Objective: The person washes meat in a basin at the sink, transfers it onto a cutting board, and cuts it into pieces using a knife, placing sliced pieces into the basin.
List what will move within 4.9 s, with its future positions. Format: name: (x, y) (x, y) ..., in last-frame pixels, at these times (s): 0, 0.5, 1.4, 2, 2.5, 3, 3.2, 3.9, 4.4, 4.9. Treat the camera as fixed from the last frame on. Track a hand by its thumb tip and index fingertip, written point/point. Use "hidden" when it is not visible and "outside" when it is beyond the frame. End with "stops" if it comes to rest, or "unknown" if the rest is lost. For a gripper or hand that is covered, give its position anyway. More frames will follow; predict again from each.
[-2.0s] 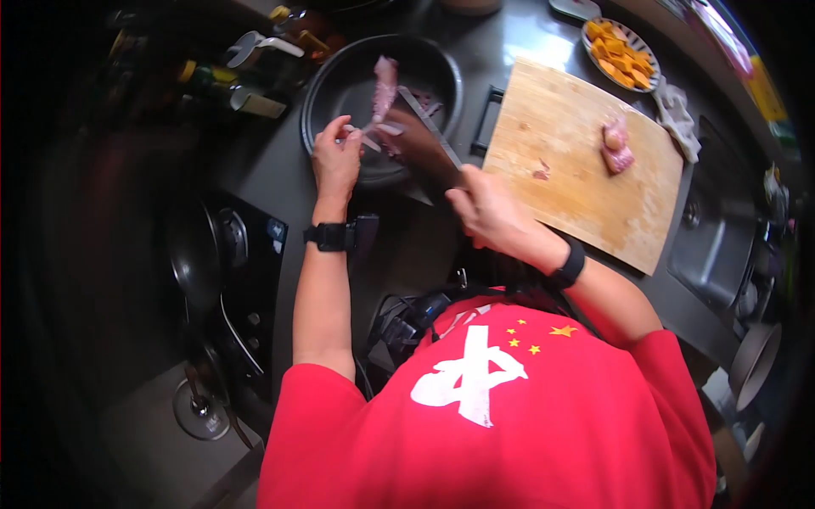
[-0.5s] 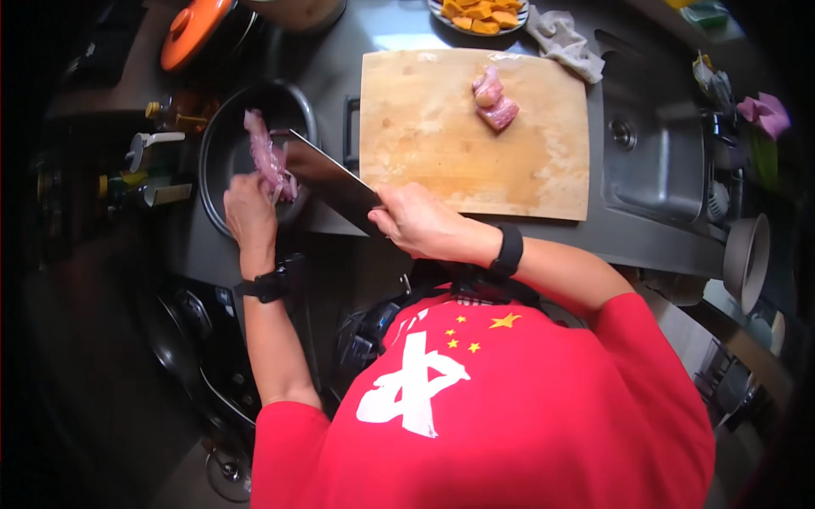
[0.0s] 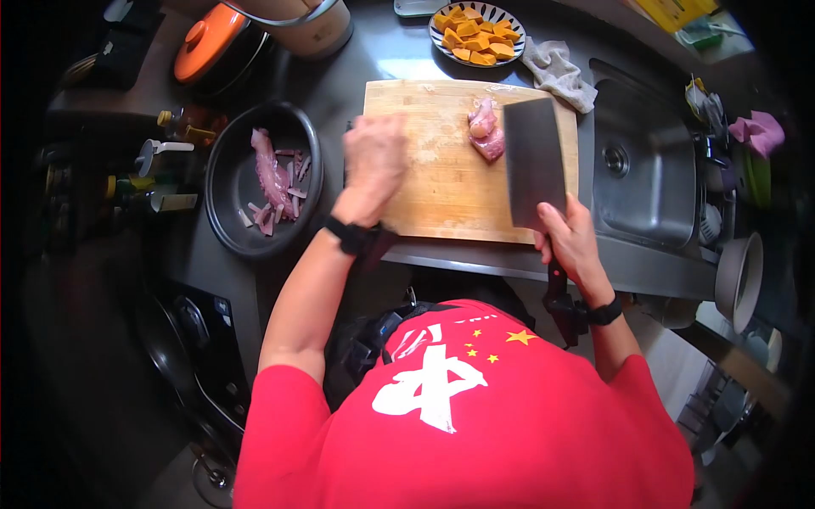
cleaver with black handle: (535, 165) (546, 179) (483, 190) (463, 195) (458, 189) (455, 190) (449, 188) (434, 180) (412, 155) (472, 152)
fatty pork chunk: (483, 121) (464, 142) (429, 185) (428, 186) (426, 186) stops
left hand: (399, 136)/(402, 116) (487, 119)/(474, 104) (427, 184)/(412, 168) (431, 183)/(418, 166) (433, 181)/(420, 172) (426, 177)/(416, 173) (426, 176)/(416, 172) (422, 177)/(412, 172) (424, 179)/(415, 174) (420, 186)/(411, 170)
right hand: (541, 199)/(539, 202) (554, 210)/(552, 215) (503, 229)/(511, 227) (487, 232)/(497, 229) (484, 225)/(495, 222) (484, 227)/(495, 224) (480, 227)/(491, 225) (472, 223)/(476, 217) (441, 197)/(451, 189) (496, 190)/(507, 188)

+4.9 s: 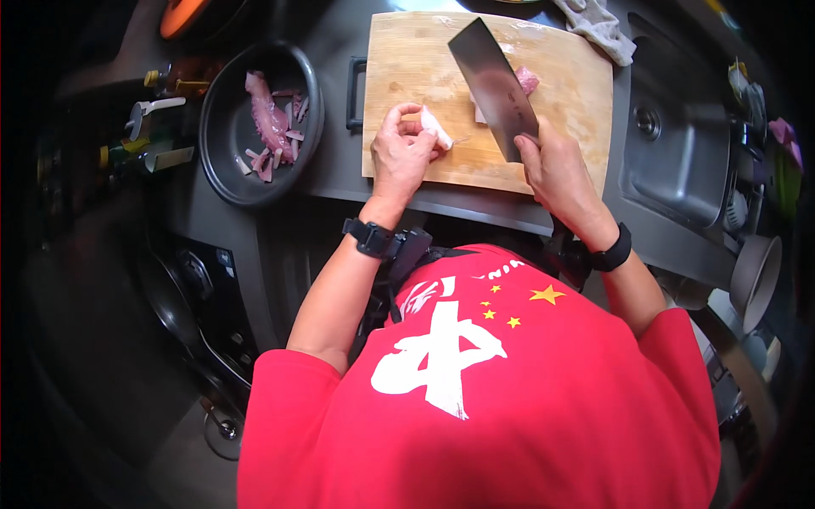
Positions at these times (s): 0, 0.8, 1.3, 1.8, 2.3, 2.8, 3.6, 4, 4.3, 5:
cleaver with black handle: (495, 92) (488, 122) (523, 130) (537, 132) (529, 133) (513, 137) (485, 132) (495, 149) (480, 142) (507, 155)
fatty pork chunk: (434, 129) (424, 124) (413, 114) (400, 104) stops
slice of pork fat: (480, 112) (480, 112) (480, 112) (491, 117) (492, 130) (490, 134) (477, 144) (482, 119) (485, 130) (485, 130)
left hand: (433, 126)/(422, 108) (421, 121)/(413, 113) (441, 106)/(442, 84) (481, 119)/(479, 103) (473, 127)/(471, 119) (478, 119)/(477, 117) (465, 132)/(461, 139) (463, 134)/(453, 138) (467, 143)/(457, 146) (473, 144)/(468, 141)
right hand: (521, 137)/(534, 136) (519, 166)/(530, 166) (546, 178)/(557, 175) (558, 179)/(568, 176) (552, 179)/(561, 175) (542, 185)/(552, 184) (527, 184)/(528, 178) (537, 204)/(538, 199) (526, 195)/(526, 190) (537, 204)/(546, 203)

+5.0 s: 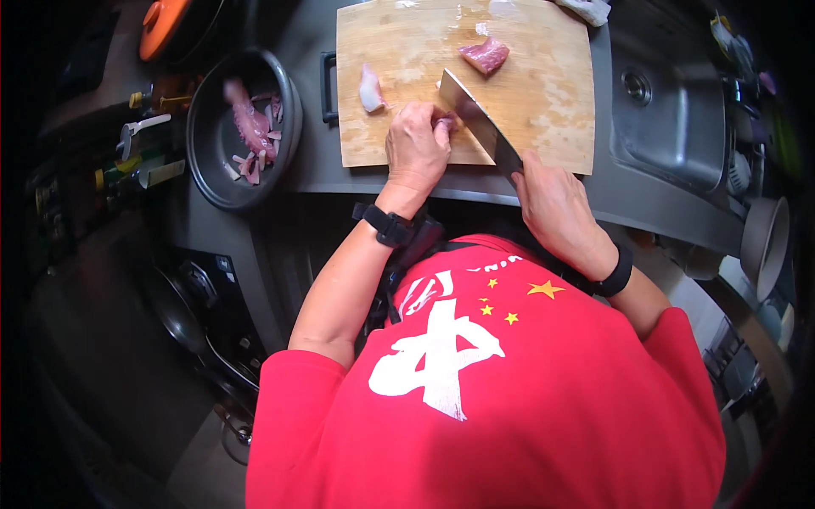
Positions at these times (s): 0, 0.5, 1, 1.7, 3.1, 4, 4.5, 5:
cleaver with black handle: (481, 125) (479, 121) (456, 141) (420, 118) (495, 123) (606, 138) (665, 314) (694, 401)
small lean pork piece: (447, 123) (440, 131) (433, 126) (418, 110) hidden hidden hidden hidden
left hand: (448, 120)/(443, 118) (440, 124)/(439, 126) (412, 128)/(417, 122) (417, 131)/(426, 126) (370, 106)/(365, 84) (440, 112)/(445, 104) (590, 136)/(612, 113) (691, 409)/(684, 397)
right hand: (519, 172)/(529, 170) (525, 167)/(528, 165) (519, 185)/(521, 180) (476, 152)/(480, 150) (524, 163)/(536, 164) (616, 183)/(614, 190) (647, 345)/(639, 353) (668, 416)/(675, 420)

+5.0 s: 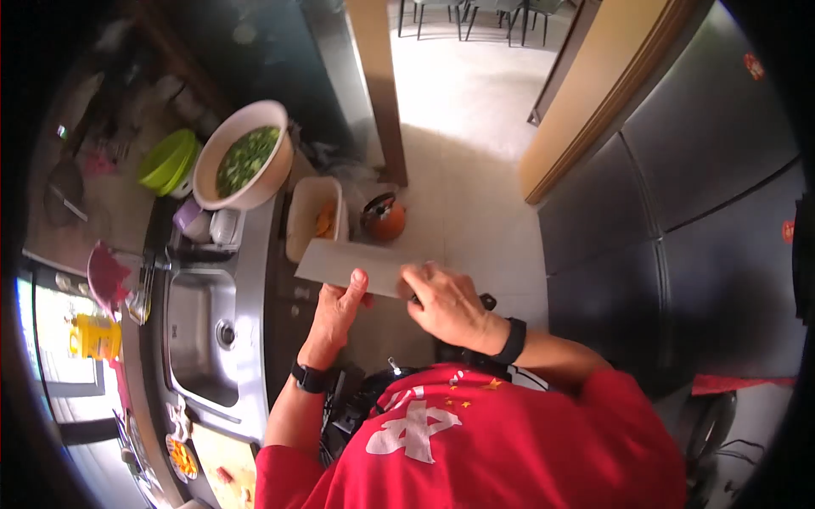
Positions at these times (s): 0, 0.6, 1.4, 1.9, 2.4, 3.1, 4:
cleaver with black handle: (353, 268) (448, 91) (477, 7) outside outside (480, 19) (308, 241)
left hand: (363, 269)/(374, 275) (451, 80)/(448, 94) (479, 4)/(481, 10) outside outside (483, 16)/(485, 29) (319, 207)/(342, 209)
right hand: (410, 294)/(410, 273) outside outside outside (508, 2)/outside (504, 31)/(500, 20) (378, 211)/(340, 198)

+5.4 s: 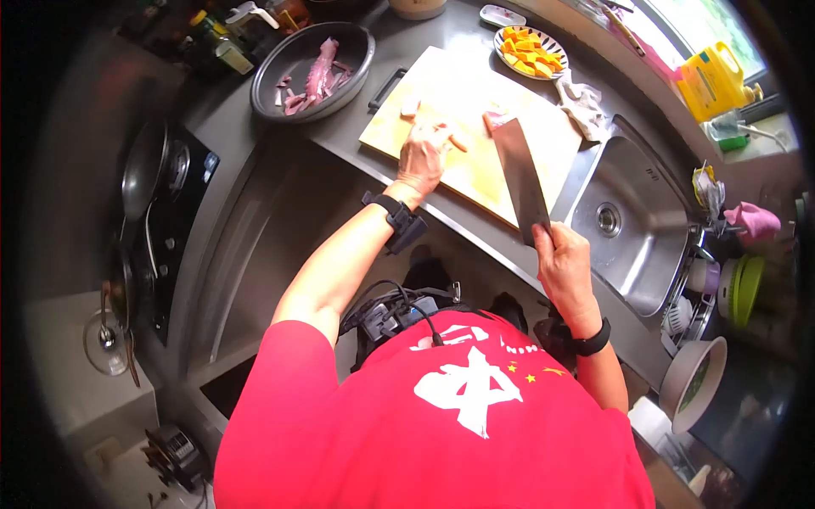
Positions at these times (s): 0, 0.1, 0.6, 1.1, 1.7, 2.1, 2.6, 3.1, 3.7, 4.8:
cleaver with black handle: (521, 181) (501, 161) (472, 137) (470, 134) (466, 124) (474, 120) (480, 135) (476, 137) (476, 134) (480, 119)
slice of pork fat: (453, 137) (449, 130) (455, 109) (473, 112) (469, 109) (469, 112) (467, 112) (465, 108) (461, 102) (462, 101)
right hand: (538, 228)/(540, 234) (518, 205)/(524, 210) (500, 175)/(506, 176) (509, 178)/(509, 172) (503, 164)/(504, 163) (502, 157)/(505, 155) (513, 169)/(517, 169) (512, 168)/(521, 167) (519, 163)/(519, 161) (509, 150)/(515, 153)

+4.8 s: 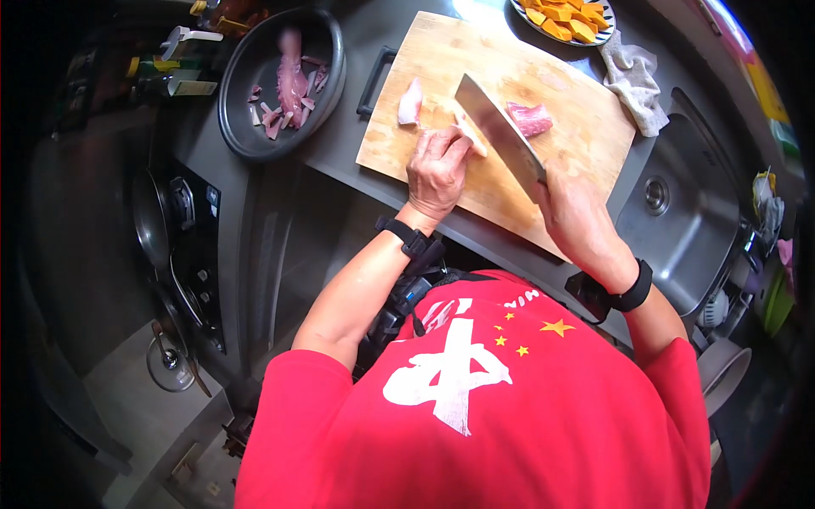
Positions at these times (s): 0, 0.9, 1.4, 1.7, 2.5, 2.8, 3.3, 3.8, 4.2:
cleaver with black handle: (502, 135) (477, 144) (499, 134) (533, 135) (539, 167) (501, 172) (461, 157) (515, 149) (509, 156)
fatty pork chunk: (410, 103) (410, 103) (410, 103) (410, 103) (410, 103) (410, 103) (410, 103) (411, 103) (434, 117)
slice of pork fat: (470, 136) (453, 133) (459, 131) hidden hidden hidden hidden hidden hidden
bunch of pork fat strips: hidden hidden hidden (473, 134) (459, 134) (457, 132) (303, 95) (257, 103) (257, 103)
left hand: (468, 146)/(471, 139) (460, 148)/(467, 139) (466, 144)/(469, 137) (444, 132)/(446, 124) (447, 139)/(444, 132) (467, 133)/(459, 130) (292, 92)/(300, 90) (412, 110)/(396, 85) (425, 116)/(423, 108)
right hand: (541, 183)/(550, 184) (521, 196)/(524, 191) (531, 184)/(536, 183) (553, 182)/(557, 194) (556, 204)/(565, 219) (519, 209)/(530, 220) (490, 206)/(499, 214) (533, 188)/(537, 200) (525, 197)/(532, 208)

